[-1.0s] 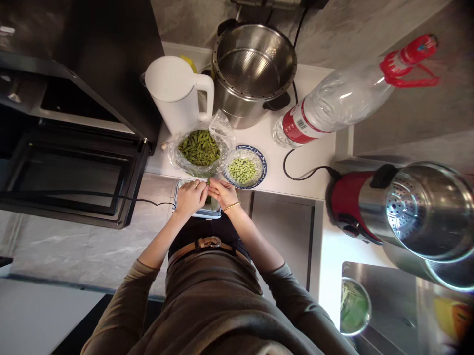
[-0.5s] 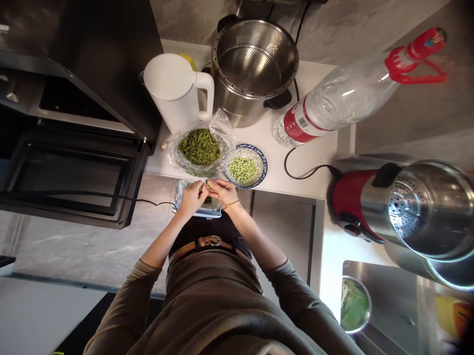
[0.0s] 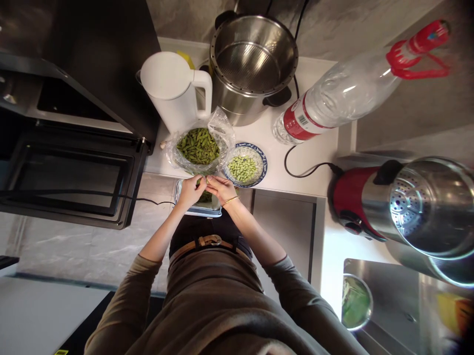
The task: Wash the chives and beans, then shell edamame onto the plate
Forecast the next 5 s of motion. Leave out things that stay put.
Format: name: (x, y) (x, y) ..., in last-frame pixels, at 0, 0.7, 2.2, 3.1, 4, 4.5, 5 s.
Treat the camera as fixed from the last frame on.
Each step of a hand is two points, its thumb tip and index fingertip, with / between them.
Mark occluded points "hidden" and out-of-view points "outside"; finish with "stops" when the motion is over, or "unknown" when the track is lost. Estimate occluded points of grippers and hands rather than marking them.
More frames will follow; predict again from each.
left hand: (204, 180)/(204, 186) (201, 177)/(200, 185) (196, 173)/(201, 166) (198, 170)/(201, 168) (191, 168)/(201, 169) (204, 177)/(207, 177) (206, 177)/(208, 178)
right hand: (207, 177)/(208, 178) (205, 175)/(208, 175) (201, 170)/(203, 171) (202, 171)/(205, 168) (207, 172)/(210, 174) (209, 174)/(213, 177) (206, 170)/(207, 176)

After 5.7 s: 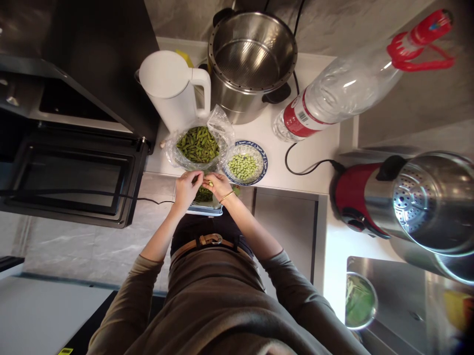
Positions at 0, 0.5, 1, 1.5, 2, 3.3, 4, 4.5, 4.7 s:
green edamame pod: (204, 177) (191, 171) hidden hidden hidden hidden hidden hidden hidden
green edamame pod: hidden hidden hidden (202, 149) (208, 179) (205, 192) (212, 188) (214, 182) (215, 184)
handful of shelled edamame beans: (210, 184) (217, 181) (240, 167) hidden hidden hidden hidden hidden hidden
left hand: (202, 175)/(203, 174) (193, 173)/(194, 171) (202, 168)/(206, 162) (204, 150)/(206, 150) (207, 180)/(208, 178) (202, 192)/(203, 195) (209, 191)/(214, 186) (213, 185)/(217, 182) (213, 186)/(219, 183)
right hand: (202, 175)/(207, 178) (218, 169)/(212, 170) (243, 161)/(238, 157) (221, 164)/(216, 164) (209, 174)/(213, 178) (213, 190)/(212, 192) (210, 185)/(211, 188) (212, 181)/(214, 184) (214, 181)/(216, 186)

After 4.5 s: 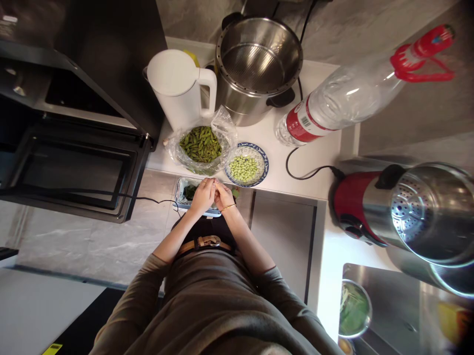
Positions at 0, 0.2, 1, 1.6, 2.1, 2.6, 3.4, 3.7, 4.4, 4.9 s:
green edamame pod: hidden hidden hidden hidden hidden hidden hidden hidden (199, 153) (214, 176)
left hand: (213, 184)/(217, 182) (214, 185)/(219, 182) (211, 180)/(215, 181) (208, 181)/(210, 179) (207, 185)/(210, 187) (202, 183)/(201, 188) (197, 187)/(201, 189) (203, 164)/(209, 159) (203, 154)/(204, 152) (213, 180)/(211, 180)
right hand: (213, 180)/(214, 184) (215, 180)/(216, 185) (210, 186)/(210, 182) (210, 184)/(210, 181) (211, 181)/(213, 179) (208, 183)/(210, 180) (218, 184)/(219, 178) (228, 177)/(227, 172) (223, 169)/(221, 170) (218, 171)/(217, 174)

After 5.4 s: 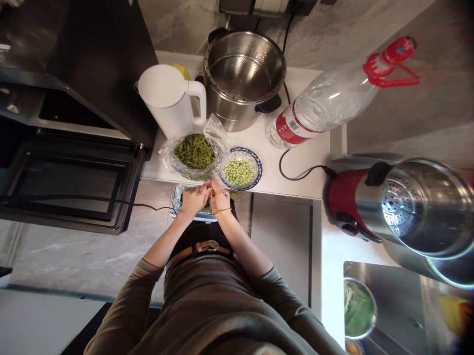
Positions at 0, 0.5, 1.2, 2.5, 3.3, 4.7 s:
green edamame pod: (210, 185) (209, 182) (210, 185) (204, 186) (189, 183) (205, 187)
left hand: (210, 188)/(206, 188) (206, 181)/(207, 198) (208, 181)/(203, 197) (201, 183)/(198, 194) (192, 182)/(194, 192) (202, 186)/(204, 186)
right hand: (212, 180)/(209, 183) (213, 179)/(207, 178) (211, 176)/(207, 180) (205, 184)/(203, 193) (210, 184)/(208, 187) (208, 188)/(207, 187)

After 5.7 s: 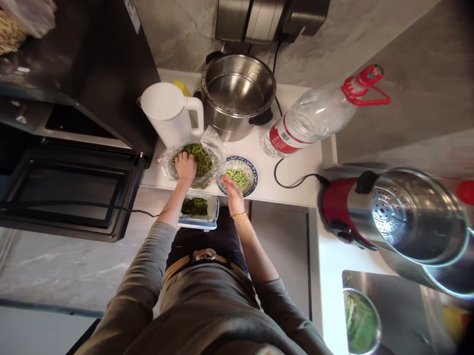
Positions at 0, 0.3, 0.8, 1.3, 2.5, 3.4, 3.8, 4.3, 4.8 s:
green edamame pod: hidden hidden (209, 187) (204, 193) (204, 205) (194, 202) (195, 195) (198, 194) (200, 195)
left hand: (195, 162)/(195, 159) (194, 159)/(195, 157) (210, 192)/(210, 188) (201, 193)/(204, 198) (205, 206)/(202, 211) (193, 193)/(191, 200) (191, 189)/(195, 194) (197, 194)/(195, 201) (199, 197)/(199, 200)
right hand: (229, 184)/(225, 178) (222, 186)/(219, 181) (211, 183)/(212, 186) (207, 191)/(205, 192) (199, 200)/(202, 199) (194, 201)/(194, 204) (200, 199)/(199, 197) (200, 199)/(200, 196) (200, 194)/(201, 197)

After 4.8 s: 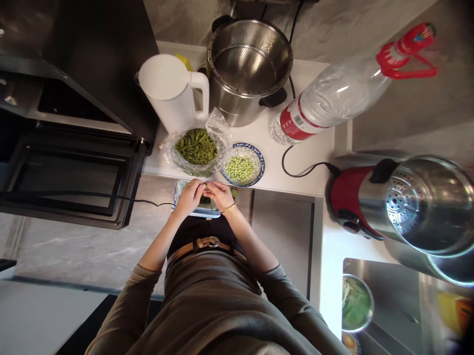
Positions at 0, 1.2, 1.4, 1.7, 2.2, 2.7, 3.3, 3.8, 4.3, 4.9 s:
green edamame pod: (204, 183) (202, 185) (200, 185) (202, 186) (197, 186) (190, 184) (204, 191) stops
left hand: (203, 185)/(203, 189) (200, 182)/(200, 190) (197, 181)/(197, 189) (201, 184)/(199, 191) (198, 182)/(201, 184) (189, 180)/(192, 187) (203, 193)/(203, 195) (200, 193)/(201, 198) (201, 193)/(206, 191) (201, 196)/(203, 196)
right hand: (205, 182)/(205, 185) (203, 186)/(201, 186) (200, 189)/(200, 186) (202, 189)/(204, 187) (198, 189)/(198, 194) (202, 194)/(199, 196) (205, 191)/(205, 190) (205, 193)/(202, 193) stops

